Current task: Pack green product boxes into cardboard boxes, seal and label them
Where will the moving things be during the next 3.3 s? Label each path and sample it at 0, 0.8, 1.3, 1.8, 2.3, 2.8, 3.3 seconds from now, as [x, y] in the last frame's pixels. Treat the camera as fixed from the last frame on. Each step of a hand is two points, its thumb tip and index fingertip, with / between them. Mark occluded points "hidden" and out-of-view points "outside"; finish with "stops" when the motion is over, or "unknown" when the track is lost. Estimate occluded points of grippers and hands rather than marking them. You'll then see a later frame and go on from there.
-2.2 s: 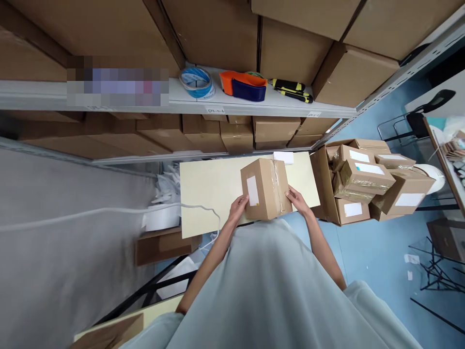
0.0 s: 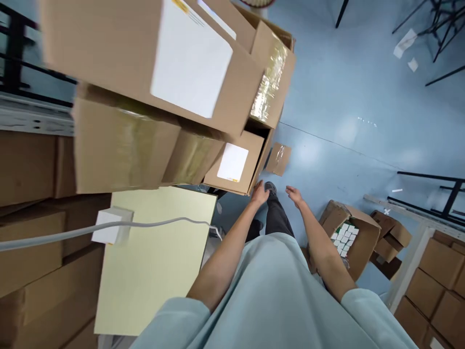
left hand: [268, 190]/[265, 180] [161, 338]/[170, 326] outside outside outside outside [411, 336]/[404, 326]
right hand: [284, 187]/[285, 184] [179, 302]/[196, 272] outside outside outside outside outside

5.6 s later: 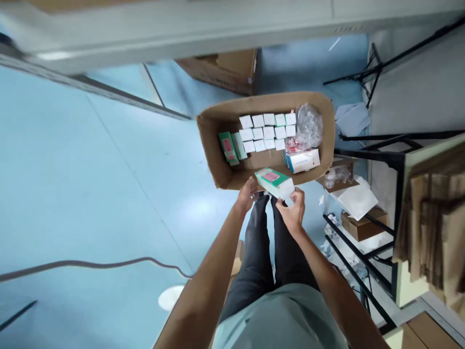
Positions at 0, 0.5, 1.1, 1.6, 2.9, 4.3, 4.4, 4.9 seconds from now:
green and pink product box: [275, 182] [342, 295] outside outside outside outside outside outside
left hand: [253, 178]/[257, 182] [297, 252]/[294, 247] outside outside outside outside outside outside
right hand: [281, 200]/[291, 199] outside outside outside outside outside outside outside

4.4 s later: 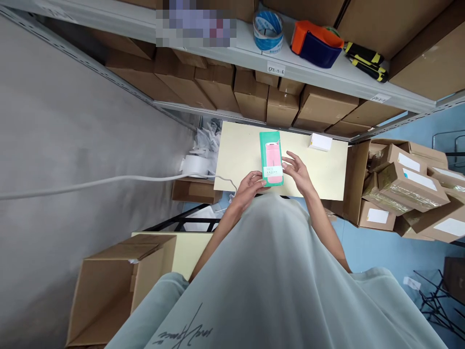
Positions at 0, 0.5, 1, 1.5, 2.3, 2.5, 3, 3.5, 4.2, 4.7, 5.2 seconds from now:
green and pink product box: [271, 158] [273, 160] [277, 164] [277, 167] [278, 167] [278, 167] [277, 167] [278, 170] [257, 163] [232, 138] [233, 139]
left hand: [267, 182]/[263, 177] [269, 184]/[261, 176] [267, 182]/[264, 172] [270, 186]/[268, 178] [271, 189]/[272, 178] [272, 189]/[271, 178] [275, 187]/[267, 178] [276, 192]/[272, 174] [252, 183]/[242, 167] [232, 152]/[220, 145] [221, 155]/[216, 144]
right hand: [283, 163]/[284, 153] [280, 164]/[280, 157] [282, 167]/[286, 153] [282, 169]/[283, 156] [283, 166]/[284, 154] [282, 165]/[283, 155] [279, 166]/[285, 154] [280, 172]/[281, 156] [259, 162]/[261, 149] [223, 159]/[234, 149] [241, 159]/[248, 153]

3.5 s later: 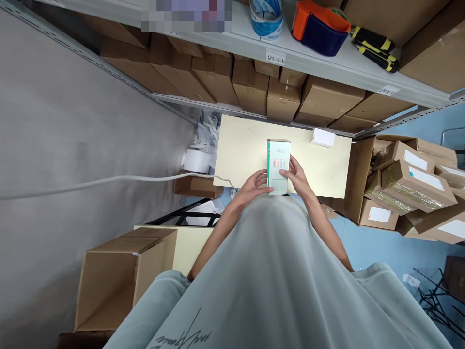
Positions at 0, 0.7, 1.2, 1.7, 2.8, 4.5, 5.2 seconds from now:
green and pink product box: [278, 167] [255, 158] [230, 132] stops
long foldable cardboard box: hidden hidden hidden hidden outside outside [258, 193]
left hand: [274, 190]/[271, 171] [251, 180]/[240, 163] [231, 147]/[219, 140] [219, 150]/[214, 139] [192, 302]/[182, 300] outside [220, 227]/[218, 220]
right hand: [279, 169]/[281, 152] [257, 158]/[260, 144] [221, 155]/[233, 145] [239, 155]/[247, 149] [223, 288]/[217, 272] outside/[181, 339] unknown

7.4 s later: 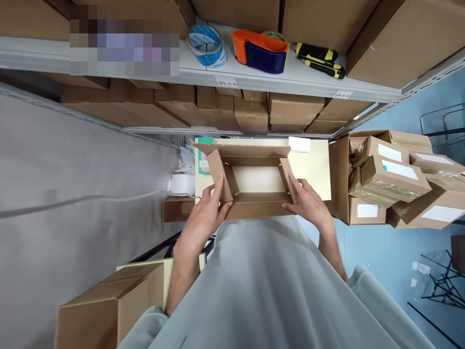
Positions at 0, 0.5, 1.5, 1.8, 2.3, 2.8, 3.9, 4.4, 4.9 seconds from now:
long foldable cardboard box: [253, 180] [250, 180] [260, 180] [260, 180] [255, 175] [254, 180] [279, 178] [270, 180] [253, 176]
left hand: [231, 202]/[221, 175] [238, 190]/[226, 181] [238, 201]/[233, 174] [240, 197]/[231, 172] [230, 196]/[228, 184] [225, 182]/[212, 156] [255, 173]/[244, 157] [245, 176]/[236, 161] [232, 174]/[224, 163]
right hand: [285, 203]/[288, 174] [277, 192]/[287, 173] [291, 188]/[291, 176] [287, 194]/[291, 178] [289, 189]/[289, 184] [287, 176]/[296, 155] [304, 177]/[311, 169] [295, 178]/[302, 172] [277, 169]/[283, 163]

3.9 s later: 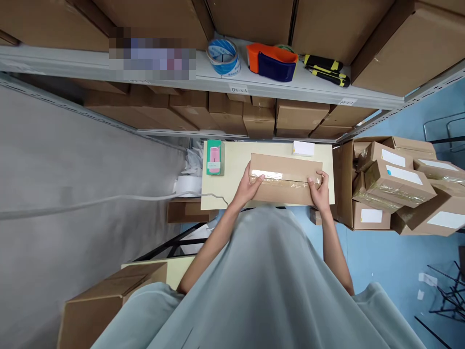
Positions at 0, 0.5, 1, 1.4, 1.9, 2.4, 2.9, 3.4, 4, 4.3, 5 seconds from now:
long foldable cardboard box: [286, 179] [276, 182] [261, 178] [264, 178] [262, 175] [263, 174] [262, 174] [260, 177] stops
orange and blue tape dispenser: [272, 62] [272, 62] [272, 62] [272, 62] [272, 62] [272, 62] [272, 62] [272, 62] [264, 62] [267, 63] [270, 179]
left hand: [262, 174]/[252, 159] [253, 177]/[244, 163] [240, 175]/[232, 165] [244, 175]/[236, 166] [249, 172]/[249, 159] [252, 171]/[250, 160] [250, 171]/[250, 160] [247, 171]/[249, 161] [267, 87]/[268, 68] [269, 110]/[271, 92] [243, 178]/[246, 171]
right hand: [309, 179]/[315, 172] [301, 180]/[307, 174] [283, 171]/[288, 166] [286, 174]/[292, 169] [284, 171]/[287, 166] [282, 169]/[289, 158] [281, 169]/[288, 158] [279, 170]/[285, 158] [268, 67]/[279, 61] [268, 74]/[276, 66] [270, 191]/[273, 183]

